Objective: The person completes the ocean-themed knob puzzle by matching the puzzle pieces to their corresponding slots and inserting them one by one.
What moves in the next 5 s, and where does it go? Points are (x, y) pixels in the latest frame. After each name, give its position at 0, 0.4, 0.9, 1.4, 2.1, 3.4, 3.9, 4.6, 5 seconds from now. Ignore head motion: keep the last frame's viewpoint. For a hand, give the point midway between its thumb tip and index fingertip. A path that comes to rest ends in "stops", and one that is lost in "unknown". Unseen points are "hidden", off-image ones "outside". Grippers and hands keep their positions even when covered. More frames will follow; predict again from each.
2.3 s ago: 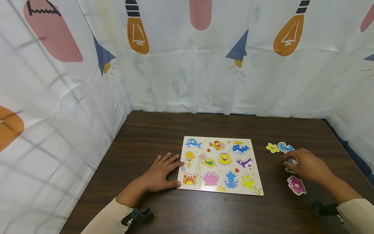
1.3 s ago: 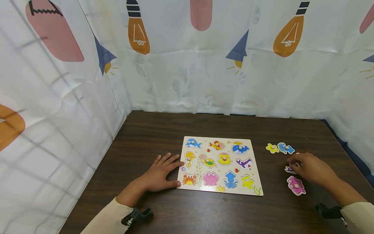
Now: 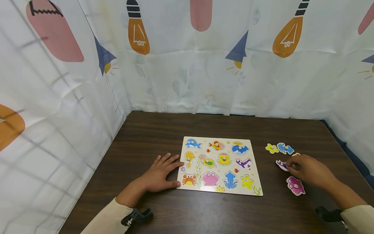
purple whale puzzle piece: (284, 166) (274, 163) (265, 163) (258, 163) (249, 163) (243, 163) stops
right hand: (285, 172) (274, 170) (265, 169) (257, 168) (248, 169) (241, 170) (248, 170) (274, 168) (287, 164)

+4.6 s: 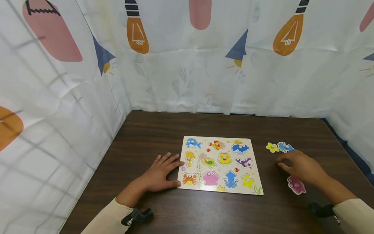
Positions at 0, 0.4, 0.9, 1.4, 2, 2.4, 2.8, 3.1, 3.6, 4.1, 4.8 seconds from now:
orange crab puzzle piece: (301, 159) (301, 159) (301, 159) (301, 158) (301, 159) (295, 158) (287, 157) (281, 157) (271, 158) (263, 160) (250, 163)
right hand: (275, 167) (288, 164) (294, 161) (298, 161) (297, 161) (291, 160) (283, 161) (278, 162) (269, 164) (260, 165) (246, 168)

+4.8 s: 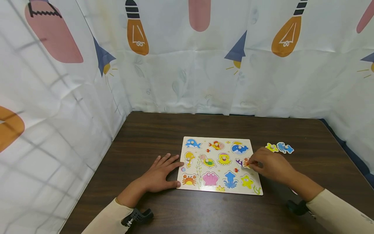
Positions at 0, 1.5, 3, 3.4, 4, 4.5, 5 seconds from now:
orange crab puzzle piece: (250, 163) (220, 170) (195, 177) (188, 179) stops
right hand: (245, 169) (215, 176) (189, 181) (184, 183) (181, 183) (184, 182) (198, 180)

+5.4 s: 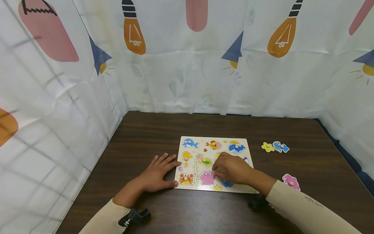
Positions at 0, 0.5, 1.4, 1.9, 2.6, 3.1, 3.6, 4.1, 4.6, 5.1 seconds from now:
pink sea creature puzzle piece: (291, 182) (291, 182) (291, 182) (291, 182) (290, 182) (286, 179) (278, 176) (266, 173) (256, 171) (246, 172)
right hand: (208, 176) (224, 174) (264, 173) (275, 177) (287, 186) (284, 185) (275, 181) (263, 178) (251, 176) (240, 176)

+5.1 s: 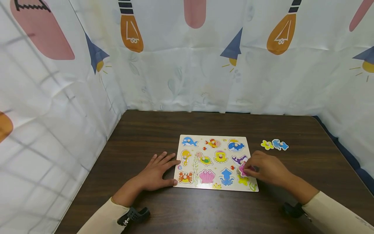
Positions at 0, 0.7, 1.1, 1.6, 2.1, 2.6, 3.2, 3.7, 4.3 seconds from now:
pink sea creature puzzle piece: (245, 170) (233, 171) (228, 172) (220, 173) (214, 175) (208, 175) stops
right hand: (240, 174) (227, 175) (222, 176) (214, 178) (208, 178) (201, 179) (197, 180) (201, 178) (220, 166)

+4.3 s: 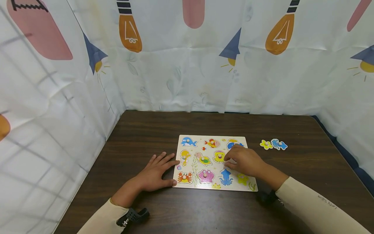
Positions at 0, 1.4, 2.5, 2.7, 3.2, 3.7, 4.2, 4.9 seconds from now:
blue squid puzzle piece: (279, 145) hidden (280, 143) (280, 143) (278, 144) (272, 146) (261, 151) (251, 158)
right hand: (220, 166) (259, 150) (277, 144) (278, 144) (276, 145) (268, 146) (259, 152) (246, 159)

